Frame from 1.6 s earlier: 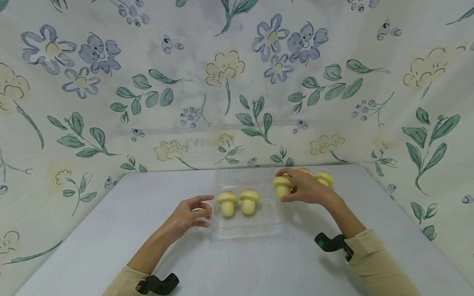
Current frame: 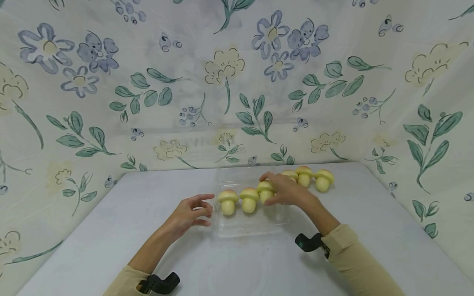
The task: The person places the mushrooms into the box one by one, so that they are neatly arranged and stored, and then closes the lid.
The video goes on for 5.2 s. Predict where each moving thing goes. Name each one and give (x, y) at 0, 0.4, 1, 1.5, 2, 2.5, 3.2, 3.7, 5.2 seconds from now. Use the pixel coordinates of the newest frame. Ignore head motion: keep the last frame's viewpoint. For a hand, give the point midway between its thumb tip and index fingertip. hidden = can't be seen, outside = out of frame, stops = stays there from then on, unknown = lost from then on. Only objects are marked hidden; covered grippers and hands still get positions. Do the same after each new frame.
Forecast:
right hand: (250, 191) (248, 191) (249, 193) (250, 193) (254, 189) (264, 185) (277, 184) (283, 182) (300, 173)

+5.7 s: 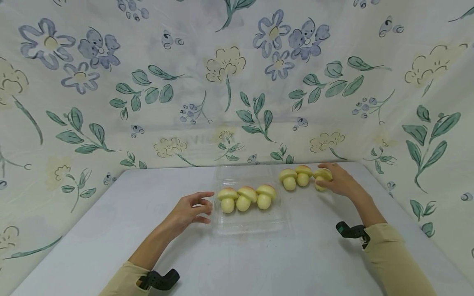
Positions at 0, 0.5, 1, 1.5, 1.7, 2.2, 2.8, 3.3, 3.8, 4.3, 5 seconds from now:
yellow toy mushroom with red-tipped cap: (322, 179) (321, 179) (320, 179) (322, 180) (321, 179) (322, 179) (321, 178) (321, 179) (321, 176) (322, 172) (313, 168)

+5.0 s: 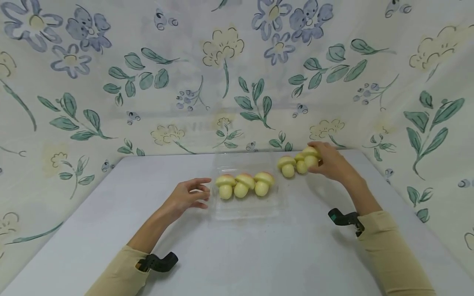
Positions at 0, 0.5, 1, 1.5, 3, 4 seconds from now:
yellow toy mushroom with red-tipped cap: (311, 157) (300, 159) (287, 164) (279, 169) (233, 191) (222, 201)
right hand: (295, 156) (284, 159) (272, 164) (264, 169) (219, 190) (212, 196)

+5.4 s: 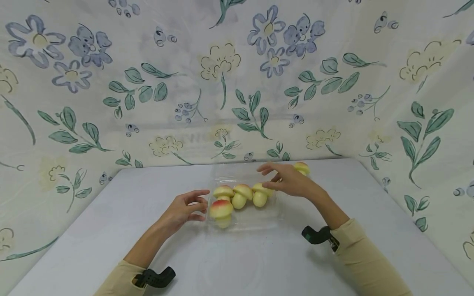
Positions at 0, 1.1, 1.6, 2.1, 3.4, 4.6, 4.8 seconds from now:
right hand: (248, 178) (282, 167) (287, 167) (285, 172) (290, 174) (288, 171) (288, 170)

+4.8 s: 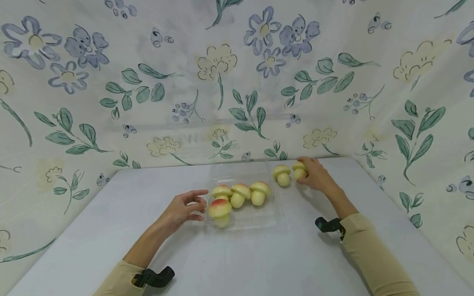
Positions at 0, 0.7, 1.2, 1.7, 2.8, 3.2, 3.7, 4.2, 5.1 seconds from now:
pale yellow toy mushroom: (300, 170) (292, 169) (284, 171) (279, 172) (267, 180) (262, 183) (251, 193) (244, 203) (243, 212)
right hand: (285, 169) (277, 167) (270, 169) (265, 171) (253, 180) (248, 182) (238, 193) (232, 202) (234, 206)

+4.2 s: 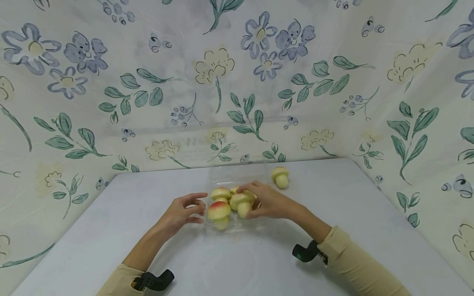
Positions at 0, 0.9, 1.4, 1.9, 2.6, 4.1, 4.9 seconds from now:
right hand: (230, 204) (233, 207) (233, 207) (238, 202) (253, 184) (271, 174) (267, 174)

